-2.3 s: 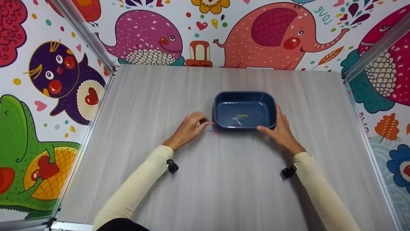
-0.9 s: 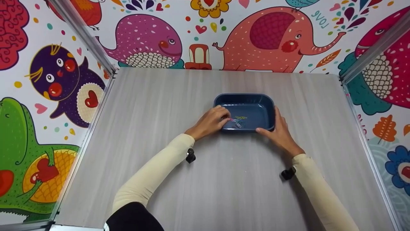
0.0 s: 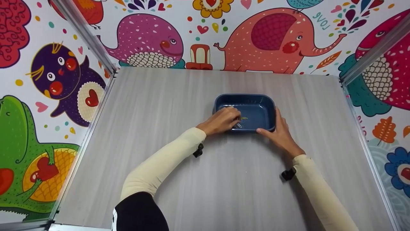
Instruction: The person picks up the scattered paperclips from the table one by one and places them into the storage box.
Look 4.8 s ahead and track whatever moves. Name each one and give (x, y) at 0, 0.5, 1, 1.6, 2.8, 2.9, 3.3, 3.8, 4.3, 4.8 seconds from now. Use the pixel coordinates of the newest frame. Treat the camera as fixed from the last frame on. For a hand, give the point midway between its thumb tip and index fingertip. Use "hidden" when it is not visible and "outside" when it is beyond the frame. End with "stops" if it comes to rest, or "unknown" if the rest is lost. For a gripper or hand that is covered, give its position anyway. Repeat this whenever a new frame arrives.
left hand: (240, 124) (244, 124) (236, 116) (218, 120) (210, 136) (210, 136) (212, 136) (211, 135) stops

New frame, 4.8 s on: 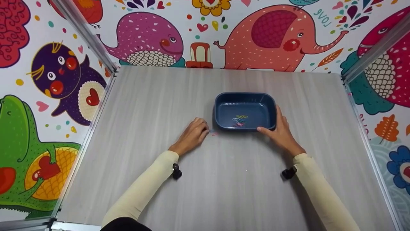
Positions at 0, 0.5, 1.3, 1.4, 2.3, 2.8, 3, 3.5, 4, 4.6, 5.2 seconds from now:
blue paperclip: (210, 130) (209, 126) (212, 120) (214, 119) (224, 116) (229, 115) (230, 115) (233, 116) (237, 118) (240, 119) (243, 120)
left hand: (209, 133) (206, 129) (210, 124) (211, 123) (221, 120) (225, 119) (227, 118) (231, 119) (235, 120) (238, 120) (242, 120)

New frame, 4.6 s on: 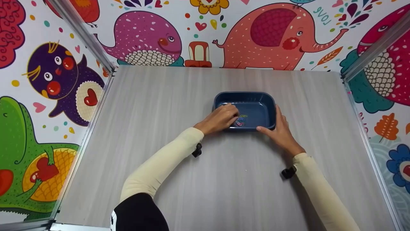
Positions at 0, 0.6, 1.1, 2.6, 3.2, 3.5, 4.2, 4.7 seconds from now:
left hand: (238, 120) (241, 120) (240, 121) (225, 134) (216, 140) (216, 142) (213, 141) (213, 139)

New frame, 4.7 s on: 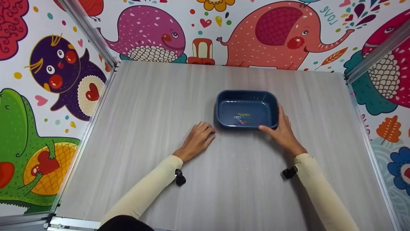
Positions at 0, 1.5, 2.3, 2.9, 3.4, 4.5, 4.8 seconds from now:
pink paperclip: (216, 132) (216, 131) (214, 128) (210, 125) (208, 121) (217, 114) (222, 113)
left hand: (215, 137) (214, 133) (213, 130) (207, 127) (208, 124) (214, 118) (219, 117)

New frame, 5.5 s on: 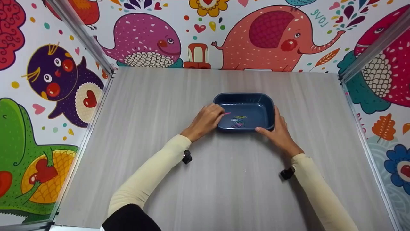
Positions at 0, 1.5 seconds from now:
pink paperclip: (227, 114) (239, 113)
left hand: (224, 117) (236, 115)

